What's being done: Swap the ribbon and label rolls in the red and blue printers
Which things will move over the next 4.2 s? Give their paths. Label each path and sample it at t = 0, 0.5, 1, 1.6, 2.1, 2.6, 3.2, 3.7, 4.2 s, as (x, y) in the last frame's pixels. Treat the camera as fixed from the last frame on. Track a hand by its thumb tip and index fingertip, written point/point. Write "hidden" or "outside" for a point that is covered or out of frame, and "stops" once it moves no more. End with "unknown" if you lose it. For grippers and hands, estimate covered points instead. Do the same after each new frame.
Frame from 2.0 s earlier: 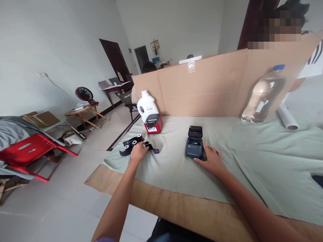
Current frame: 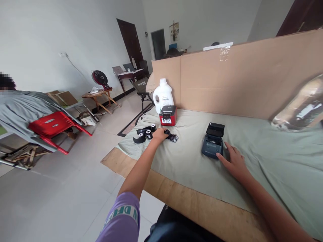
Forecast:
thin black ribbon roll: (167, 133) (157, 138) stops
black roll with white core: (153, 128) (153, 128) (153, 128) (154, 120) (209, 133) (206, 138) (217, 136) (213, 140) (213, 141)
left hand: (168, 135)/(167, 130) (159, 141)/(157, 136) (158, 138)/(156, 131) (155, 122)/(152, 118) (209, 133)/(203, 131) (208, 141)/(202, 137) (217, 151)/(204, 137) (214, 152)/(201, 139) (216, 152)/(215, 151)
right hand: (218, 153)/(224, 143) (218, 153)/(223, 143) (218, 153)/(223, 143) (218, 153)/(223, 144) (217, 135)/(211, 130) (207, 137)/(204, 129) (221, 138)/(217, 135) (216, 140)/(214, 138) (220, 133)/(218, 129)

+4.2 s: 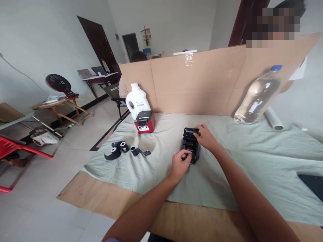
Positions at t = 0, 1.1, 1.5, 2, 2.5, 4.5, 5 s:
blue portable printer: (190, 148) (189, 149) (190, 150) (189, 151) (190, 149) (246, 132) (246, 132)
left hand: (193, 155)/(193, 153) (183, 148)/(186, 146) (177, 150)/(185, 142) (178, 150)/(186, 143) (183, 156)/(182, 140) (166, 121)/(164, 113) (140, 120)/(142, 121)
right hand: (195, 134)/(193, 130) (191, 142)/(193, 137) (192, 142)/(194, 136) (193, 143)/(194, 136) (199, 142)/(197, 140) (217, 133)/(214, 126) (145, 131)/(154, 115)

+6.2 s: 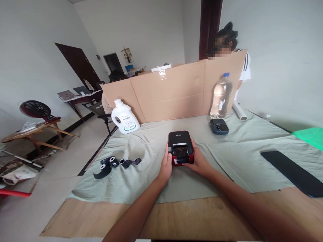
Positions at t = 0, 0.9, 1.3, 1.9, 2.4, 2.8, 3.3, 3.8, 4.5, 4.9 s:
black roll with white core: hidden hidden hidden hidden hidden hidden hidden hidden (136, 137) (131, 145)
left hand: (170, 152)/(169, 143) (169, 153)/(170, 146) (170, 153)/(171, 151) (171, 152)/(170, 153) (170, 153)/(171, 150) (170, 153)/(172, 146) (170, 152)/(172, 145) stops
right hand: (183, 163)/(192, 139) (183, 163)/(190, 140) (184, 163)/(188, 142) (184, 163)/(188, 141) (184, 163)/(190, 140) (184, 163)/(191, 138) (192, 143)/(186, 139) (182, 147)/(178, 147) (139, 137)/(139, 134) (129, 147)/(131, 143)

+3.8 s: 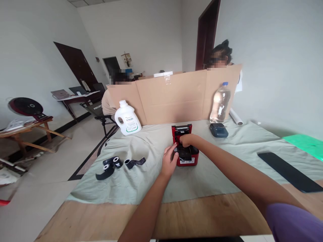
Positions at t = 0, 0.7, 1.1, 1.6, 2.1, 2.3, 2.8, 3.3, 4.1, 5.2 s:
thin black ribbon roll: (129, 163) (129, 163) (129, 163) (129, 163) (133, 160) (132, 159) (142, 147) (179, 138) (182, 142) hidden
black roll with white core: hidden (144, 136) (135, 145) (138, 149) stops
left hand: (176, 152)/(177, 144) (178, 152)/(178, 145) (177, 152)/(177, 143) (176, 153)/(176, 144) (176, 153)/(176, 143) (176, 153)/(176, 143) (174, 153)/(174, 145) (170, 151)/(170, 143) (173, 152)/(173, 144) (185, 154)/(187, 147)
right hand: (187, 147)/(182, 147) (146, 135)/(146, 133) (133, 146)/(134, 143) (137, 152)/(137, 149) (134, 160)/(138, 156) (132, 165)/(137, 157) (144, 140)/(143, 149) (177, 136)/(179, 137) (184, 142)/(184, 138) (194, 141)/(191, 134)

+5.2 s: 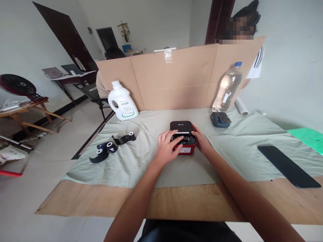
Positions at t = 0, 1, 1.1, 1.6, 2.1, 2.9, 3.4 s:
left hand: (181, 144)/(183, 137) (173, 142)/(175, 134) (173, 142)/(175, 133) (173, 142)/(176, 133) (172, 133)/(169, 125) (171, 132)/(168, 127) (171, 135)/(172, 132)

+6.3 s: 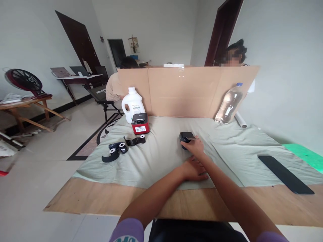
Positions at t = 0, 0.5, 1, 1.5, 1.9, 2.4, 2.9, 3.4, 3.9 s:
blue portable printer: (187, 140) (188, 141) (191, 141) (190, 141) (191, 141) stops
black roll with white core: hidden hidden hidden hidden hidden (188, 139) (189, 137) (191, 131) (143, 146)
left hand: (208, 178)/(211, 172) (191, 153)/(190, 156) (181, 141)/(180, 140) (181, 141)/(180, 141) (179, 140)/(181, 137) (179, 137)/(180, 133) (185, 136)/(186, 136) (187, 134)/(186, 131) (143, 145)/(138, 146)
right hand: (181, 142)/(192, 138) (185, 148)/(194, 139) stops

